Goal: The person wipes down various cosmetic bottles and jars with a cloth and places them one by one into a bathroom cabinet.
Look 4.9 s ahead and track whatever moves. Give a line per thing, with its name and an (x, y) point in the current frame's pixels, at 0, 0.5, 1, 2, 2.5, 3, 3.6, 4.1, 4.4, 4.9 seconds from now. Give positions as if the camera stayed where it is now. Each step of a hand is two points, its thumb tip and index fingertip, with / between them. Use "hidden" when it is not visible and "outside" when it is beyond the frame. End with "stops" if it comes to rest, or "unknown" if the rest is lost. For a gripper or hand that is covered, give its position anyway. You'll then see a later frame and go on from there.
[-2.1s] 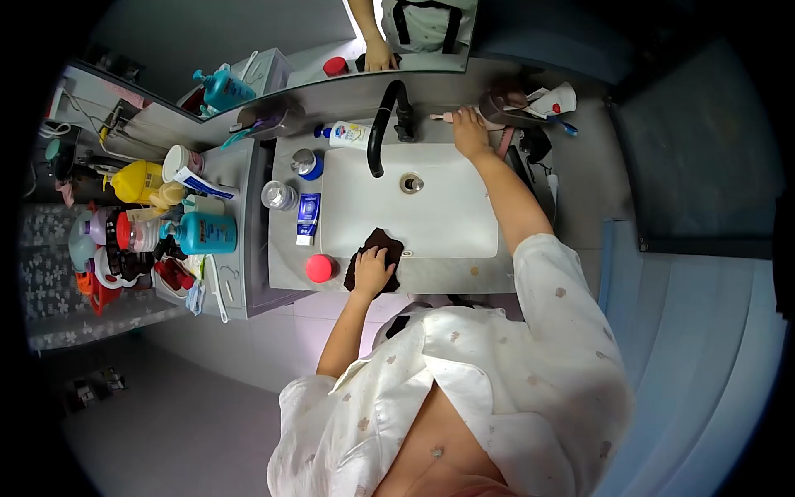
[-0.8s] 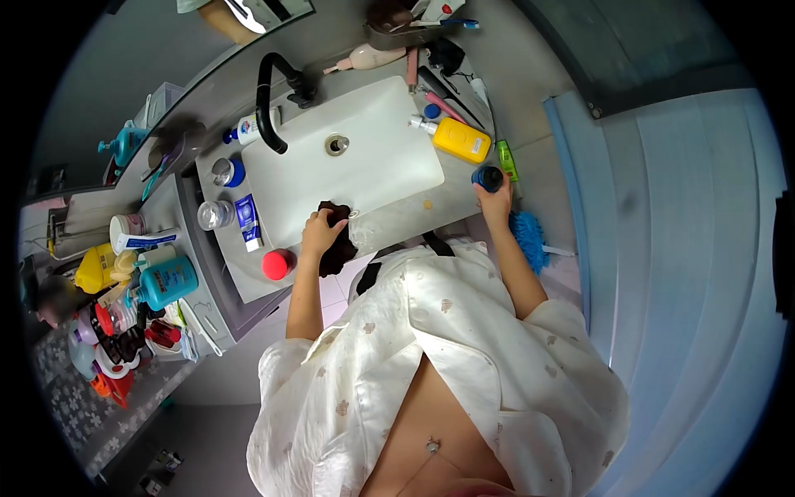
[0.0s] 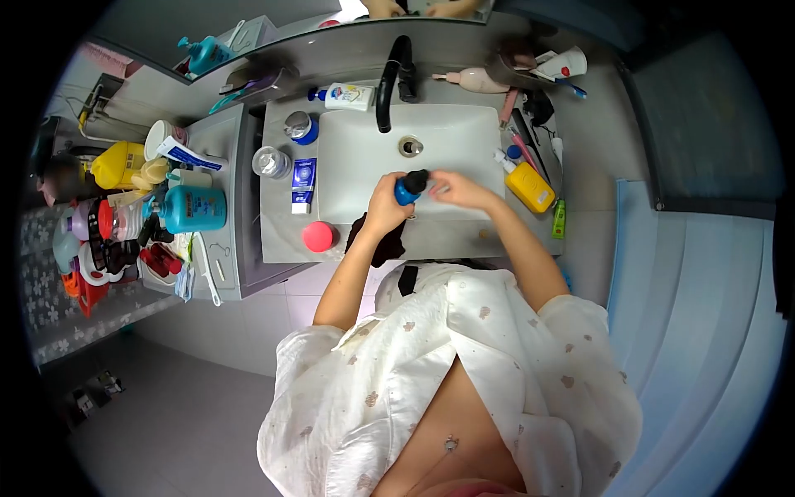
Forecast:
dark brown cloth: (379, 242) (379, 242) (379, 242) (379, 242) (379, 242) (391, 229) (421, 227) (428, 219) (439, 213) (453, 233)
blue bottle with black pump: (410, 186) (381, 150) (398, 143) (398, 155) (396, 165) (449, 181) (424, 182) (424, 185) (428, 174) (432, 181)
left hand: (406, 201)/(400, 175) (374, 149)/(377, 139) (384, 137)/(394, 134) (366, 138)/(394, 133) (388, 153)/(382, 144) (374, 207)/(366, 201) (404, 199)/(407, 198) (433, 206)/(414, 179) (435, 179)/(425, 174) (405, 155)/(418, 160)
right hand: (429, 193)/(420, 171) (403, 105)/(402, 84) (399, 101)/(400, 89) (399, 93)/(401, 90) (402, 161)/(405, 144) (442, 199)/(440, 183) (417, 206)/(424, 179) (427, 208)/(429, 176) (434, 207)/(436, 177) (443, 204)/(441, 168)

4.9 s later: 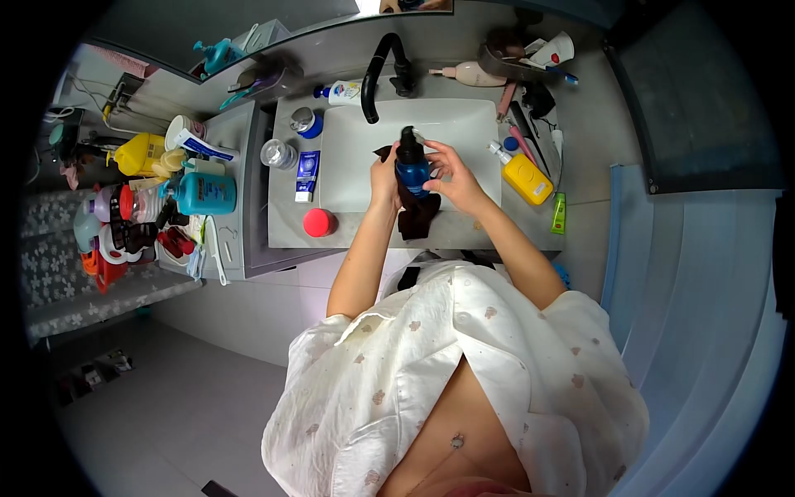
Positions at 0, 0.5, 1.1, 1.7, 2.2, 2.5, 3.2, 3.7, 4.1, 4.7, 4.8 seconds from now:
dark brown cloth: (415, 209) (431, 193) (435, 191) (434, 156) (434, 201) (427, 200) (426, 207) (422, 198) (417, 204) (420, 199) (426, 200)
blue bottle with black pump: (412, 166) (446, 153) (438, 143) (445, 135) (435, 143) (434, 148) (448, 166) (459, 169) (458, 151) stops
left hand: (389, 143)/(404, 149) (418, 135)/(430, 150) (421, 133)/(432, 142) (438, 149)/(433, 133) (408, 120)/(421, 109) (412, 115)/(432, 112) (440, 134)/(454, 131) (426, 140)/(422, 131) (425, 143)/(420, 138) (412, 138)/(407, 139) (425, 141)/(419, 140)
right hand: (421, 188)/(420, 154) (449, 162)/(455, 146) (425, 158)/(441, 129) (438, 146)/(452, 121) (425, 159)/(438, 127) (430, 155)/(430, 124) (464, 133)/(440, 128) (470, 139)/(446, 147) (463, 143)/(464, 133) stops

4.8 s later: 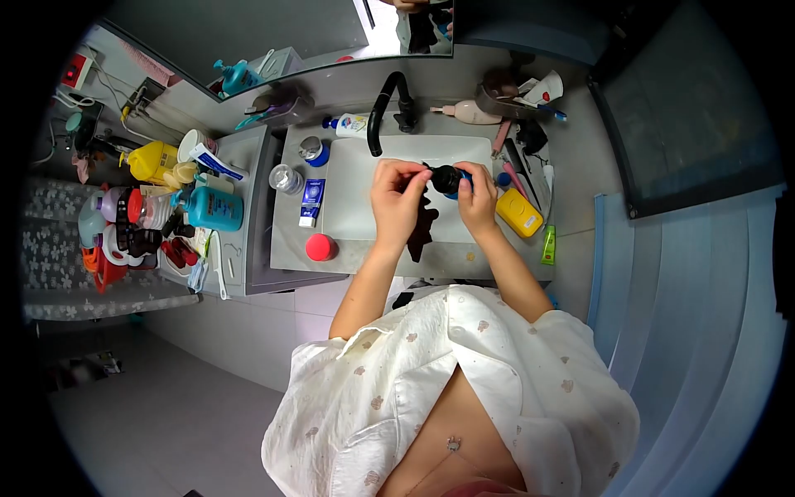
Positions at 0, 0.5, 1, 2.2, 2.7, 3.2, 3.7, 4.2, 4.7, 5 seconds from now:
dark brown cloth: (421, 225) (401, 221) (435, 222) (399, 244) stops
blue bottle with black pump: (451, 181) (447, 176) (449, 174) (496, 140) (518, 43) hidden hidden hidden hidden hidden
left hand: (423, 172)/(417, 172) (442, 169)/(441, 162) (430, 176)/(431, 167) (368, 255)/(366, 252) (464, 116)/(446, 69) unknown
right hand: (459, 175)/(459, 166) (450, 170)/(451, 161) (466, 158)/(454, 157) (503, 143)/(477, 125) (539, 43)/(523, 18) unknown

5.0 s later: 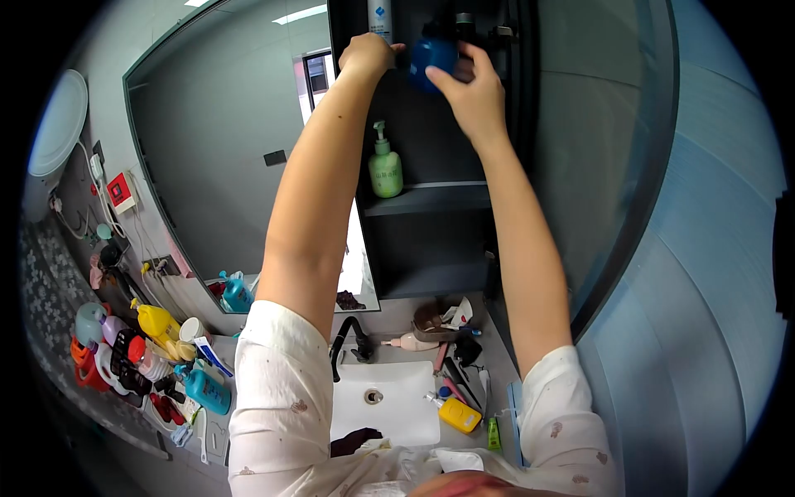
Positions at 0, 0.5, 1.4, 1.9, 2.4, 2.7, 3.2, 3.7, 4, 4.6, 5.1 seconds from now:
blue bottle with black pump: (434, 57) (428, 165) (417, 167) (415, 166) (411, 168) hidden hidden hidden hidden hidden hidden
left hand: (401, 47)/(369, 48) (367, 189)/(364, 190) (371, 219)/(370, 214) (373, 213)/(374, 215) (376, 226)/(371, 205) (366, 348)/(355, 359) (386, 482)/(374, 485) (399, 482)/(399, 479) (396, 477)/(395, 475) (344, 450)/(341, 439) (302, 447)/(281, 430)
right hand: (428, 72)/(456, 48) (423, 174)/(441, 151) (410, 192)/(432, 155) (408, 188)/(431, 157) (423, 174)/(431, 162) (438, 315)/(433, 313) (437, 440)/(437, 440) (439, 435)/(439, 435) (454, 398)/(457, 395) (442, 393)/(443, 387) (384, 418)/(382, 414)

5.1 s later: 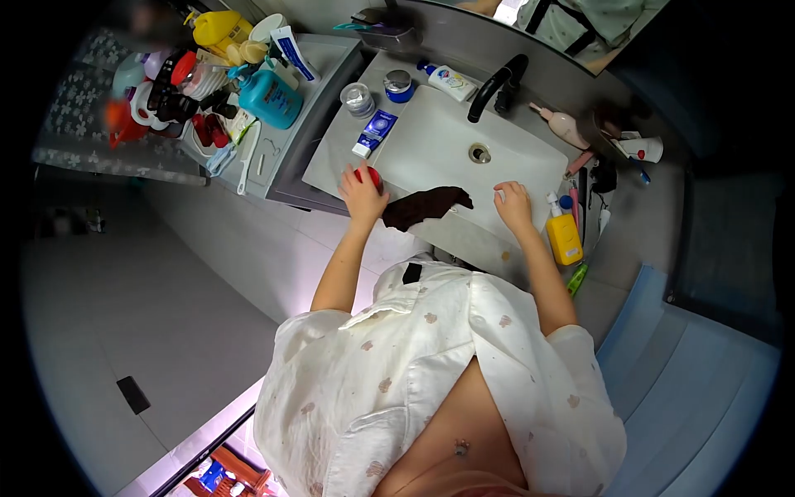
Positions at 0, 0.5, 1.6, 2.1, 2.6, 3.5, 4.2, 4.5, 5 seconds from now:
dark brown cloth: (424, 206) (424, 206) (424, 206) (424, 206) (424, 206) (463, 182) (484, 218) (472, 171) (490, 172)
round red jar: (369, 178) (383, 161) (481, 140) (475, 140) (489, 180) (493, 180) (489, 192) (489, 177) (504, 177)
left hand: (378, 191)/(360, 162) (388, 161)/(370, 147) (487, 125)/(480, 120) (482, 133)/(480, 121) (487, 150)/(494, 157) (464, 173)/(461, 164) (484, 153)/(500, 165) (479, 152)/(483, 154) (497, 157)/(493, 170)
right hand: (495, 196)/(496, 190) (495, 110)/(505, 92) (496, 110)/(499, 96) (499, 95)/(503, 95) (499, 162)/(489, 162) (506, 174)/(489, 173) (492, 190)/(500, 164) (487, 171)/(491, 176) (493, 176)/(504, 167)

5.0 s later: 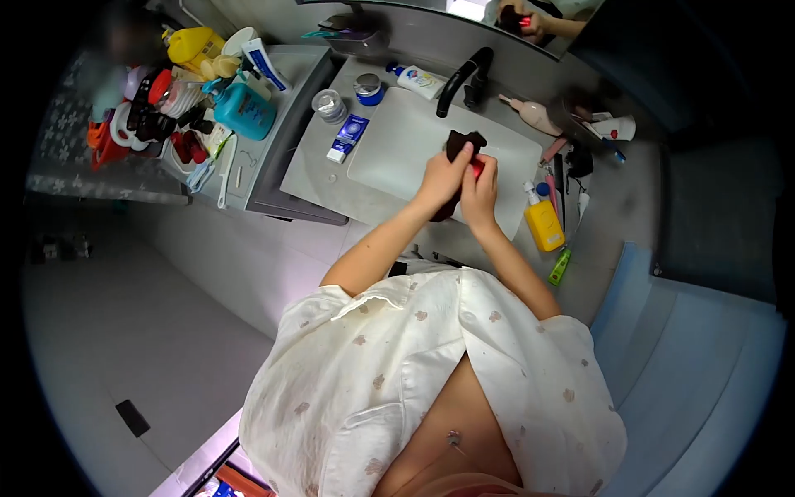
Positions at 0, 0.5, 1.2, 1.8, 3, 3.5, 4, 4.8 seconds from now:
dark brown cloth: (460, 162) (461, 193) (470, 204) (477, 194) (402, 211) (432, 228) stops
round red jar: (476, 168) (483, 177) (486, 167) (497, 176) (600, 130) (634, 65) (623, 61) (626, 79)
left hand: (466, 147)/(464, 161) (467, 145)/(479, 156) (468, 139)/(488, 159) (480, 148)/(490, 165) (397, 212)/(391, 191) (623, 98)/(612, 40) (619, 82)/(601, 45) (631, 109)/(610, 58)
right hand: (464, 166)/(474, 157) (484, 166)/(484, 157) (493, 189)/(497, 142) (489, 202)/(504, 155) (623, 151)/(602, 106) (626, 59)/(642, 56) (617, 71)/(634, 49) (632, 64)/(633, 65)

